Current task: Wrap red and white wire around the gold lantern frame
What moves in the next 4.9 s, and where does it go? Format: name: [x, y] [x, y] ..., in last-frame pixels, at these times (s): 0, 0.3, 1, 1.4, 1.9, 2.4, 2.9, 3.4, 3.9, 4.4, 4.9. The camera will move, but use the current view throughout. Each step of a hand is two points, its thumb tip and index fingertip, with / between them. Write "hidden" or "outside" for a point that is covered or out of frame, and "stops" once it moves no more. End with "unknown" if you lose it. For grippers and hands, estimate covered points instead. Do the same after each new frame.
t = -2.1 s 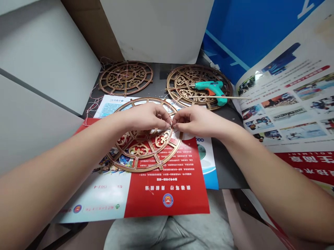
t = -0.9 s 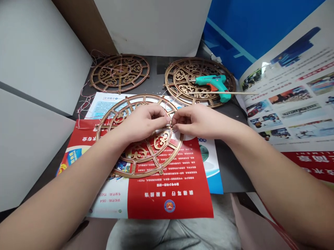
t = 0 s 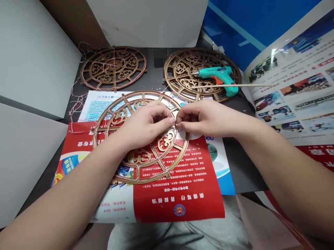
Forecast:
left hand: [177, 120]/[172, 124] [177, 119]/[169, 126] [176, 118]/[170, 125] [175, 118]/[171, 125] [173, 118]/[171, 125] [174, 119]/[172, 124] [174, 124]/[175, 127] [173, 127]/[175, 129] stops

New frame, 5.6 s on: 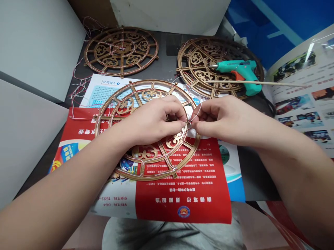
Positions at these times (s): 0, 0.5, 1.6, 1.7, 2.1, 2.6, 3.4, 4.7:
gold round lantern frame: [148, 126] [148, 126] [148, 126] [148, 126] [148, 126] [147, 126] [148, 123] [134, 114]
left hand: [182, 124]/[186, 126] [182, 123]/[186, 125] [186, 120]/[187, 124] [186, 120]/[186, 123] [184, 119]/[185, 122] [181, 118]/[188, 118] outside [179, 157]/[162, 135]
right hand: [196, 129]/[197, 129] [193, 128]/[196, 127] [194, 122]/[191, 120] [194, 123]/[191, 121] [196, 124]/[192, 122] [194, 124]/[194, 125] [194, 124]/[195, 124] [187, 125]/[189, 123]

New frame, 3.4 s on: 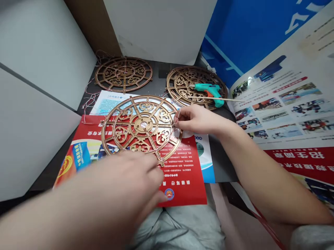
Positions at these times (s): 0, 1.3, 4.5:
gold round lantern frame: [144, 126] [134, 119] hidden
left hand: [177, 220]/[176, 214] [162, 144]/[153, 133] unknown
right hand: [176, 126]/[177, 127] [171, 127]/[173, 126] [169, 123]/[176, 118]

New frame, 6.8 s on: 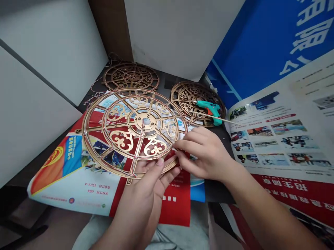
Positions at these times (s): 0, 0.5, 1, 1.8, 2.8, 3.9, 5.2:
gold round lantern frame: [145, 122] [149, 141] [150, 139] [151, 137] stops
red and white wire: [174, 145] [174, 163] [170, 161] [168, 159] [169, 157] [170, 156] [177, 152]
left hand: [164, 155]/[157, 141] [159, 179]/[160, 168] [149, 216]/[161, 194] [157, 173]/[166, 164] [158, 167]/[164, 167] [159, 168]/[168, 165] [163, 174]/[173, 169]
right hand: [179, 153]/[176, 149] [174, 186]/[175, 166] [169, 179]/[172, 165] [170, 177]/[171, 162] [174, 162]/[173, 156] [175, 158]/[174, 157] [183, 151]/[182, 151]

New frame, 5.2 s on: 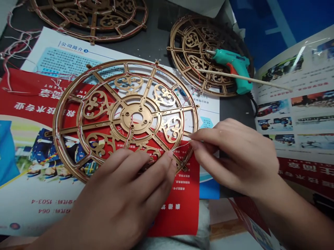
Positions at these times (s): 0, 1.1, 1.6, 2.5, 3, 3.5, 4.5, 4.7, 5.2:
gold round lantern frame: [136, 119] [133, 120] [124, 120] hidden hidden hidden hidden hidden hidden
red and white wire: [183, 144] [189, 148] [186, 157] hidden [214, 45] [213, 53] [224, 48] [224, 46] [221, 44]
left hand: [162, 188]/[176, 170] [153, 202]/[165, 195] [151, 199]/[163, 196] unknown
right hand: [194, 142]/[191, 141] [200, 154]/[194, 149] [189, 160]/[194, 177] unknown

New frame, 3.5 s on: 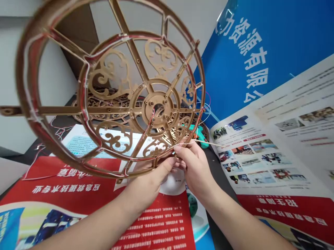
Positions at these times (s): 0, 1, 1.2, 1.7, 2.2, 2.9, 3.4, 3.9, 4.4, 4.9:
right hand: [173, 144]/[178, 147] [179, 145]/[180, 149] [180, 142]/[181, 149] [178, 142]/[180, 150] [178, 143]/[186, 154] [177, 144]/[180, 149] [178, 144]/[182, 151] stops

